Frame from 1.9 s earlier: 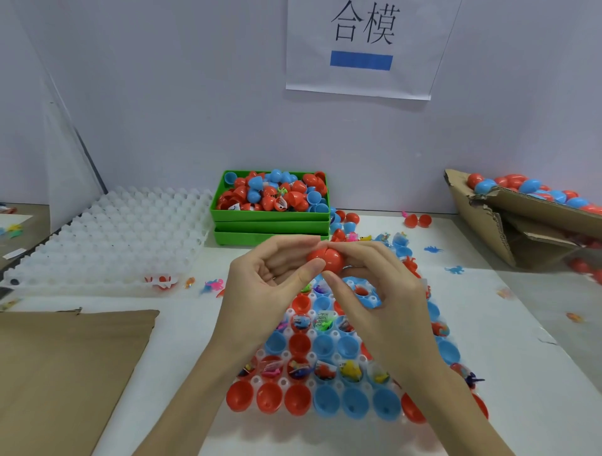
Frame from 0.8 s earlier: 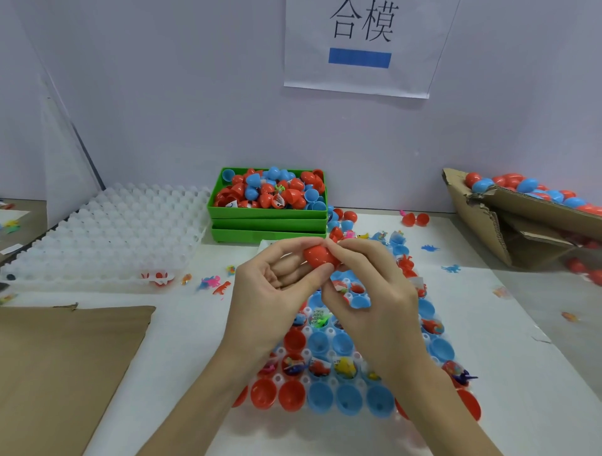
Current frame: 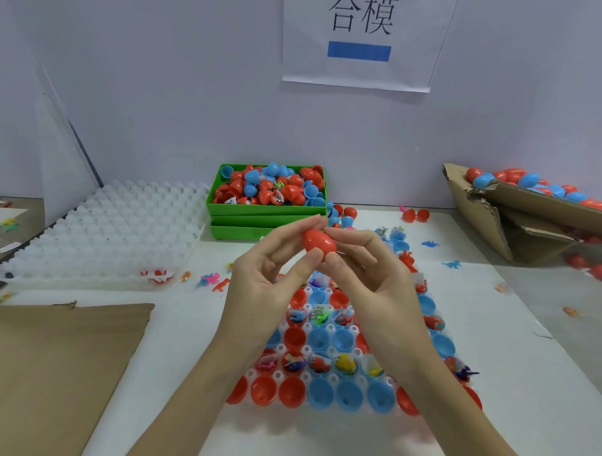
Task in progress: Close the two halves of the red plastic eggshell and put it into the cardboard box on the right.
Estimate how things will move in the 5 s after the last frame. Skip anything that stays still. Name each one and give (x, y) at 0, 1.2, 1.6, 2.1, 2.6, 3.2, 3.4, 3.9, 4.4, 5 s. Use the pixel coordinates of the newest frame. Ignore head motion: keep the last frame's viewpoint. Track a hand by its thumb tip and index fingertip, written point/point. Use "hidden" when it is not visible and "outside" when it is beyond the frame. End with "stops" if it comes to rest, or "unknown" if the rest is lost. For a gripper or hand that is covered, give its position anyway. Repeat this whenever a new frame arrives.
red plastic eggshell: (319, 243) (327, 247) (326, 256) (326, 259) (411, 174) (332, 263) (333, 265) (334, 267) (329, 263) (560, 141)
left hand: (319, 253)/(316, 216) (314, 250)/(338, 223) (316, 253)/(323, 254) (319, 255)/(324, 250) (297, 248)/(304, 246) (352, 269)/(343, 220) (348, 267)/(350, 237) (340, 267)/(347, 238) (351, 273)/(341, 230) (328, 273)/(333, 245)
right hand: (326, 257)/(325, 236) (323, 259)/(322, 235) (326, 269)/(335, 226) (317, 276)/(326, 230) (421, 173)/(403, 172) (336, 268)/(311, 248) (343, 270)/(316, 246) (342, 272)/(323, 241) (339, 271)/(313, 242) (520, 143)/(482, 139)

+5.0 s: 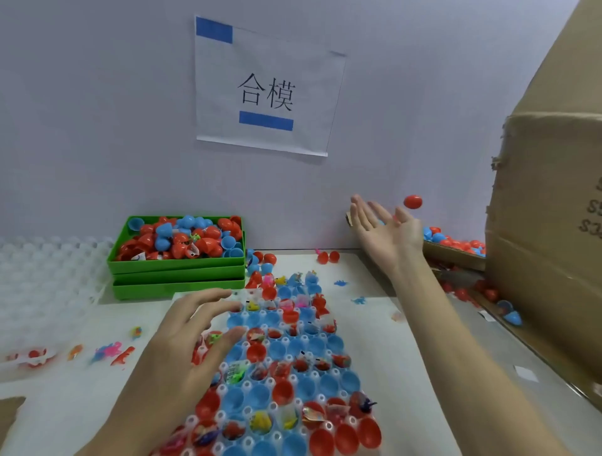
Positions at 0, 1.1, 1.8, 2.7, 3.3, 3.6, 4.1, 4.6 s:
red plastic eggshell: (269, 291) (267, 284) (238, 326) (230, 325) (232, 317) (233, 316) (237, 318) (232, 325)
left hand: (238, 331)/(243, 301) (223, 322)/(226, 319) (226, 320)/(233, 315) (234, 322)/(217, 308) (241, 330)/(237, 297) (240, 331)/(235, 286) (256, 336)/(247, 285) (252, 337)/(245, 294)
right hand: (388, 203)/(365, 199) (276, 283)/(271, 282) (244, 332)/(244, 316) (243, 327)/(242, 302) (253, 317)/(244, 303) (248, 316)/(246, 300) (247, 321)/(244, 309) (250, 317)/(220, 316)

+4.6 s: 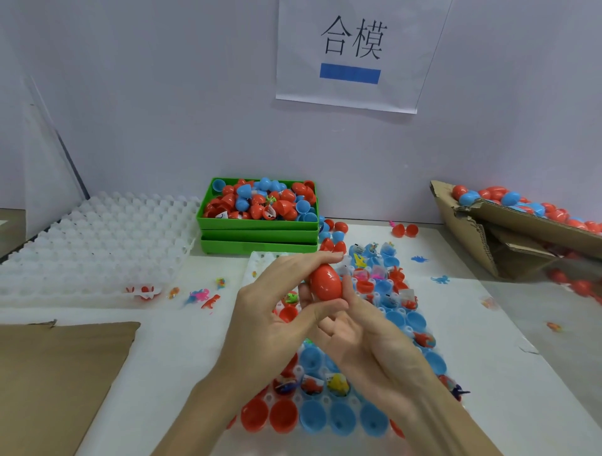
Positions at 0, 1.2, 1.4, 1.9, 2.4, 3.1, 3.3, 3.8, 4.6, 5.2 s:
red plastic eggshell: (325, 283) (336, 282) (335, 285) (332, 291) (337, 281) (342, 286) (342, 283) (332, 290) (333, 291) (312, 275)
left hand: (338, 300)/(331, 255) (323, 276)/(347, 243) (323, 276)/(353, 247) (325, 288)/(324, 289) (326, 282)/(338, 269) (331, 288)/(337, 278) (331, 279)/(337, 272) (324, 292)/(333, 286) (325, 290)/(334, 280) (317, 291)/(320, 263)
right hand: (339, 278)/(306, 275) (326, 290)/(338, 253) (327, 290)/(335, 252) (317, 300)/(326, 258) (323, 296)/(334, 250) (332, 296)/(336, 258) (328, 292)/(335, 258) (319, 306)/(333, 257) (320, 303)/(330, 261) (332, 289)/(320, 256)

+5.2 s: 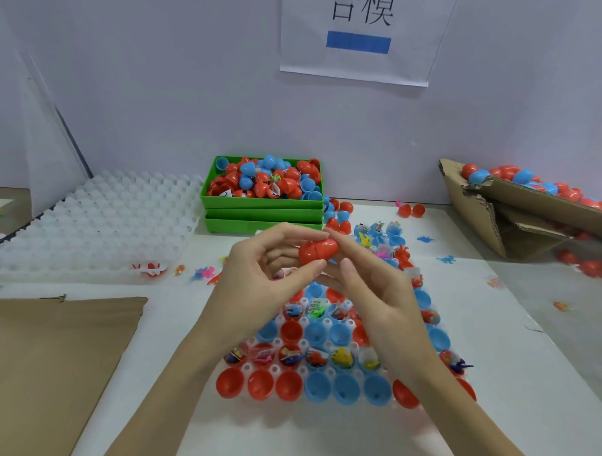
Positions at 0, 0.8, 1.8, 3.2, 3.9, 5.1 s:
red plastic eggshell: (318, 250) (335, 246) (332, 257) (328, 258) (333, 263) (335, 266)
left hand: (323, 266)/(325, 238) (339, 270)/(328, 217) (331, 253)/(341, 237) (326, 256)/(335, 240) (327, 261)/(332, 239) (343, 282)/(337, 236)
right hand: (338, 264)/(326, 231) (346, 252)/(333, 242) (339, 270)/(298, 264) (337, 261)/(304, 256) (339, 267)/(310, 260) (339, 260)/(310, 262)

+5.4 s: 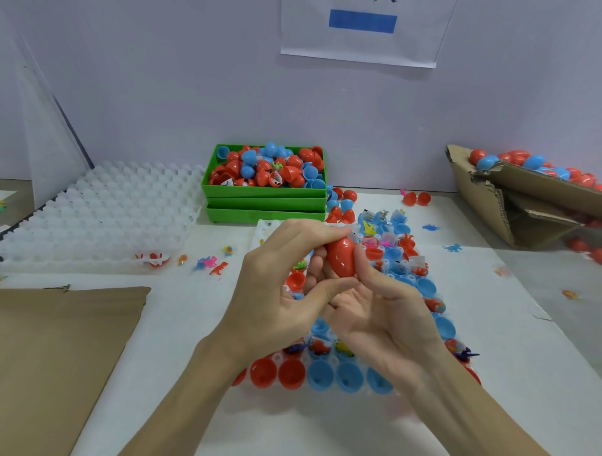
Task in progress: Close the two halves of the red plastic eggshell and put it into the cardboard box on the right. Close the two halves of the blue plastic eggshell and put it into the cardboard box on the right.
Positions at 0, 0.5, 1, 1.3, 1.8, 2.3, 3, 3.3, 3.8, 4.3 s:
red plastic eggshell: (340, 256) (335, 238) (343, 232) (491, 139) hidden hidden hidden hidden hidden hidden
blue plastic eggshell: hidden hidden (321, 245) (321, 245) (321, 245) (315, 243) (317, 256) (319, 243) (317, 232) (320, 237)
left hand: (351, 274)/(345, 227) (338, 258)/(337, 213) (336, 250)/(334, 205) (304, 226)/(313, 212) (292, 244)/(302, 245) (285, 242)/(293, 246) (311, 240)/(316, 238) (307, 240)/(313, 232) (301, 233)/(308, 228) (313, 248)/(318, 231)
right hand: (343, 251)/(312, 255) (351, 239)/(323, 231) (354, 234)/(344, 223) (484, 144)/(469, 138) (390, 195)/(375, 192) (323, 252)/(313, 249) (332, 269)/(320, 267) (330, 267)/(325, 263) (319, 251)/(330, 221) (322, 255)/(314, 219)

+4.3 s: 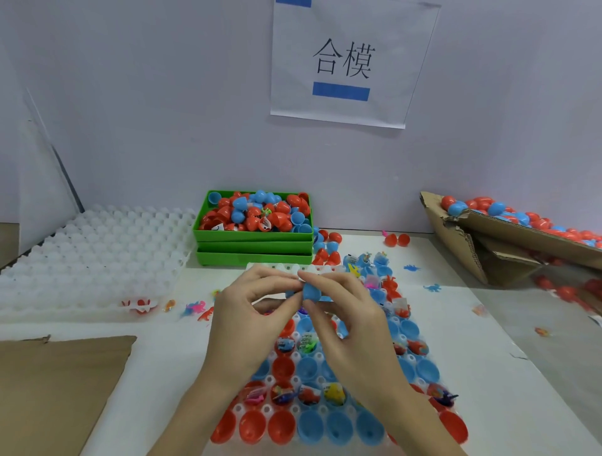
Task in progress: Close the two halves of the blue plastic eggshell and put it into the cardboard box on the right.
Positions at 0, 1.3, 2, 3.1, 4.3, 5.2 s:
left hand: (301, 295)/(306, 279) (307, 294)/(313, 265) (323, 303)/(310, 263) (311, 289)/(319, 256) (305, 272)/(330, 281) (306, 268)/(352, 277)
right hand: (310, 302)/(302, 268) (318, 294)/(320, 271) (317, 294)/(320, 278) (324, 286)/(304, 268) (303, 305)/(314, 260) (309, 297)/(327, 256)

